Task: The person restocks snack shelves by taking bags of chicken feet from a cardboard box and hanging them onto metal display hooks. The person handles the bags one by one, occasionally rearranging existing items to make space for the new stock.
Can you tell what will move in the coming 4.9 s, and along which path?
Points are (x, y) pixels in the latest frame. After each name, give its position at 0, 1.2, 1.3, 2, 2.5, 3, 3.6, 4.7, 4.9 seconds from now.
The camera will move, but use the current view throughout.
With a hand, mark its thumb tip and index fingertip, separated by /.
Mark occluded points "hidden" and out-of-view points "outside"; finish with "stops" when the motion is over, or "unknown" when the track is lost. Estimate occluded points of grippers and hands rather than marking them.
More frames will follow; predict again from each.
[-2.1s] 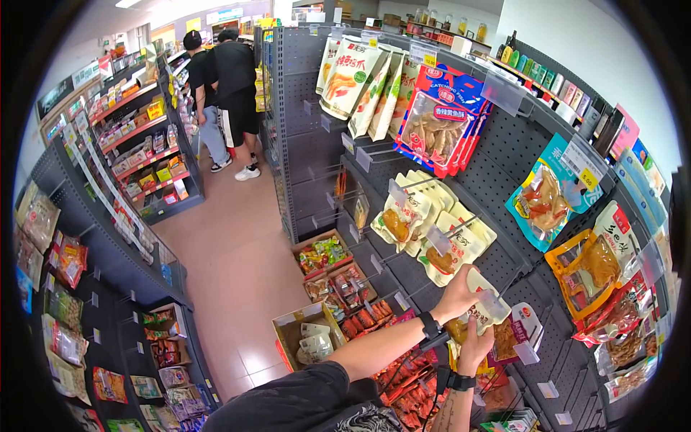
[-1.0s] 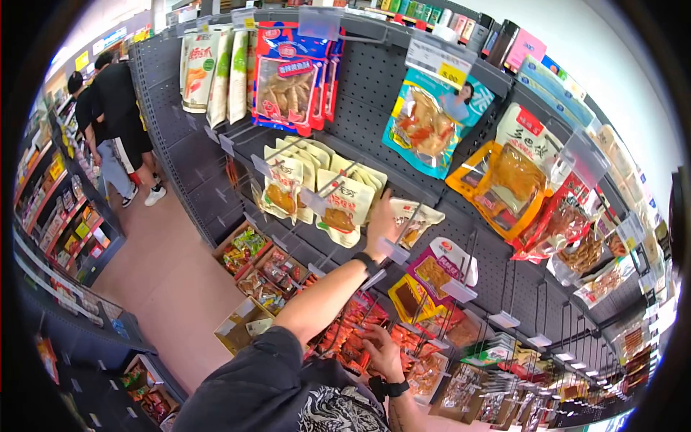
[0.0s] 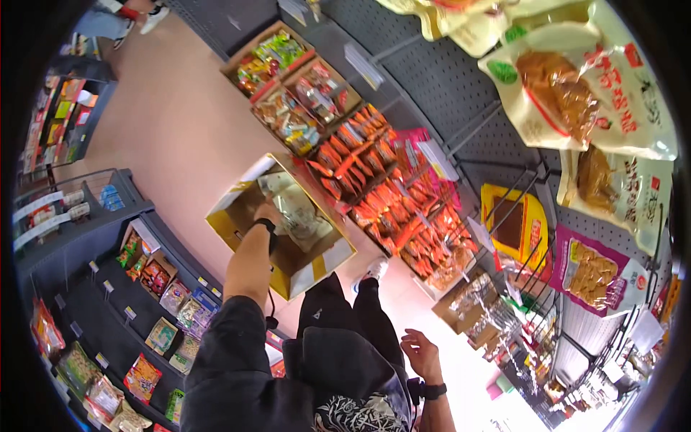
cream chicken snack pouch: (297, 212) (485, 404) (466, 383) (481, 374) (590, 312) (597, 295) (624, 189) (618, 183) (618, 183)
left hand: (281, 214)/(270, 197) (466, 431)/(472, 420) (460, 422)/(464, 411) (488, 386)/(493, 371) (626, 301)/(629, 267) (619, 276)/(631, 229) (638, 184)/(637, 162) (301, 233)/(293, 225) (302, 217)/(277, 205)
right hand: (403, 343)/(407, 332) (463, 390)/(475, 378) (473, 391)/(489, 370) (470, 371)/(486, 349) (590, 320)/(599, 294) (609, 317)/(615, 294) (498, 357)/(506, 339) (434, 346)/(435, 339) (418, 359)/(417, 351)

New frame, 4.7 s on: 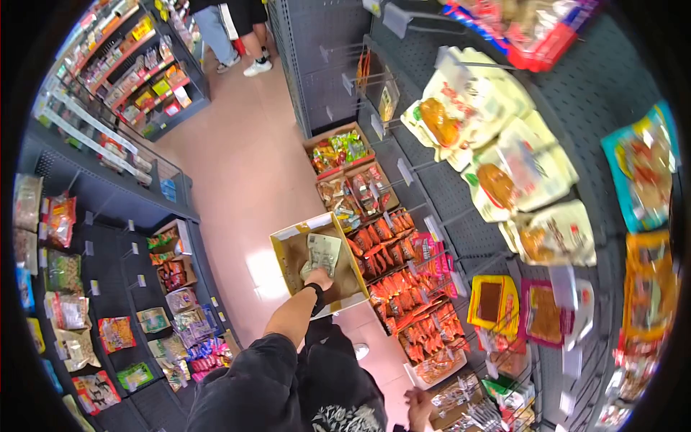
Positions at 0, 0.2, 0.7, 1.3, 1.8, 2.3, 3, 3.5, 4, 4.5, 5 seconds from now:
cream chicken snack pouch: (322, 254) (322, 255) (324, 257) (323, 284) (376, 357) (398, 325) (431, 317) (500, 294) (523, 288) (543, 256) (552, 243)
left hand: (330, 279)/(325, 274) (332, 273)/(315, 258) (327, 271)/(318, 252) (322, 290)/(328, 285) (364, 376)/(421, 356) (401, 338)/(439, 320) (407, 334)/(438, 320) (494, 311)/(509, 293) (546, 264)/(550, 253) (569, 234)/(566, 228) (495, 196)/(485, 171)
right hand: (412, 392)/(414, 388) (396, 399)/(396, 394) (392, 377)/(393, 367) (422, 393)/(425, 378) outside outside (468, 372)/(502, 351) (492, 328)/(528, 318) (514, 321)/(551, 319) (498, 327)/(528, 317) (423, 368)/(431, 359)

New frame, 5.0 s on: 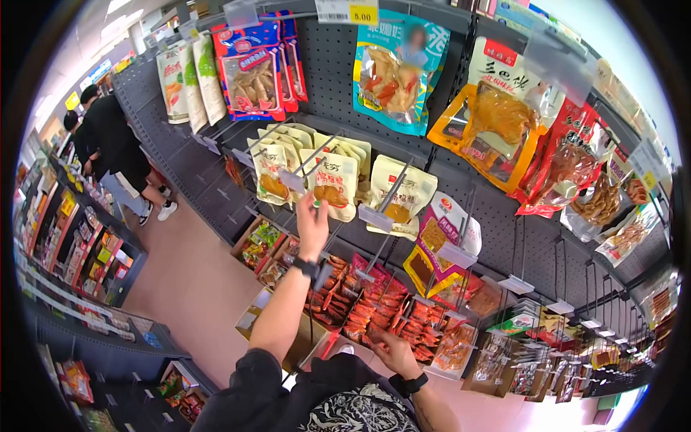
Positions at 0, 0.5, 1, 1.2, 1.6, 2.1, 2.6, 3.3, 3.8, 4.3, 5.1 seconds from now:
bunch of cream snack pouches with red lettering: (334, 181) (338, 179) (328, 194) (316, 205) (301, 218) (307, 221) (308, 221) (302, 256) (258, 323) (280, 335) (285, 332)
cream chicken snack pouch: hidden hidden (342, 155) (342, 155) (342, 155) (342, 155) (342, 155) (342, 155) (342, 155) (342, 155) (329, 159)
left hand: (323, 204)/(311, 194) (340, 179)/(334, 169) (320, 186)/(319, 180) (304, 192)/(308, 185) (290, 203)/(294, 191) (292, 202)/(303, 196) (294, 205)/(307, 204) (292, 242)/(304, 235) (253, 316)/(248, 312) (277, 331)/(274, 333) (343, 185)/(326, 170)
right hand: (373, 347)/(375, 337) (381, 349)/(381, 340) (368, 338)/(368, 329) (368, 337)/(368, 329) (365, 336)/(366, 327) (379, 307)/(369, 289) (324, 260)/(350, 228) (307, 291)/(334, 261) (347, 328)/(349, 317) (353, 340)/(354, 331) (361, 334)/(364, 324)

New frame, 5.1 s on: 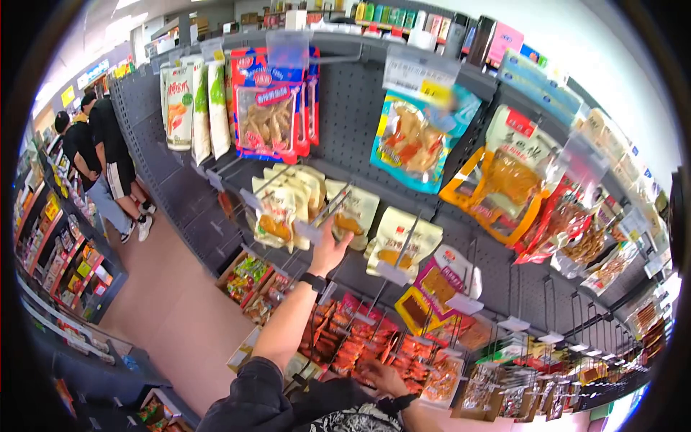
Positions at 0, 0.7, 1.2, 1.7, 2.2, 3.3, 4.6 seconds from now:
cream chicken snack pouch: (350, 214) (327, 248) (301, 302) (374, 413) (297, 396) (318, 261) (317, 261)
left hand: (350, 233)/(333, 217) (318, 240)/(311, 235) (288, 292)/(285, 288) (367, 419)/(367, 408) (282, 393)/(283, 386) (305, 234)/(306, 226) (301, 234)/(302, 223)
right hand: (363, 374)/(365, 364) (377, 382)/(376, 373) (390, 409)/(386, 398) (385, 418)/(388, 395) (360, 413)/(357, 400) (357, 368)/(359, 358) (366, 372)/(369, 361)

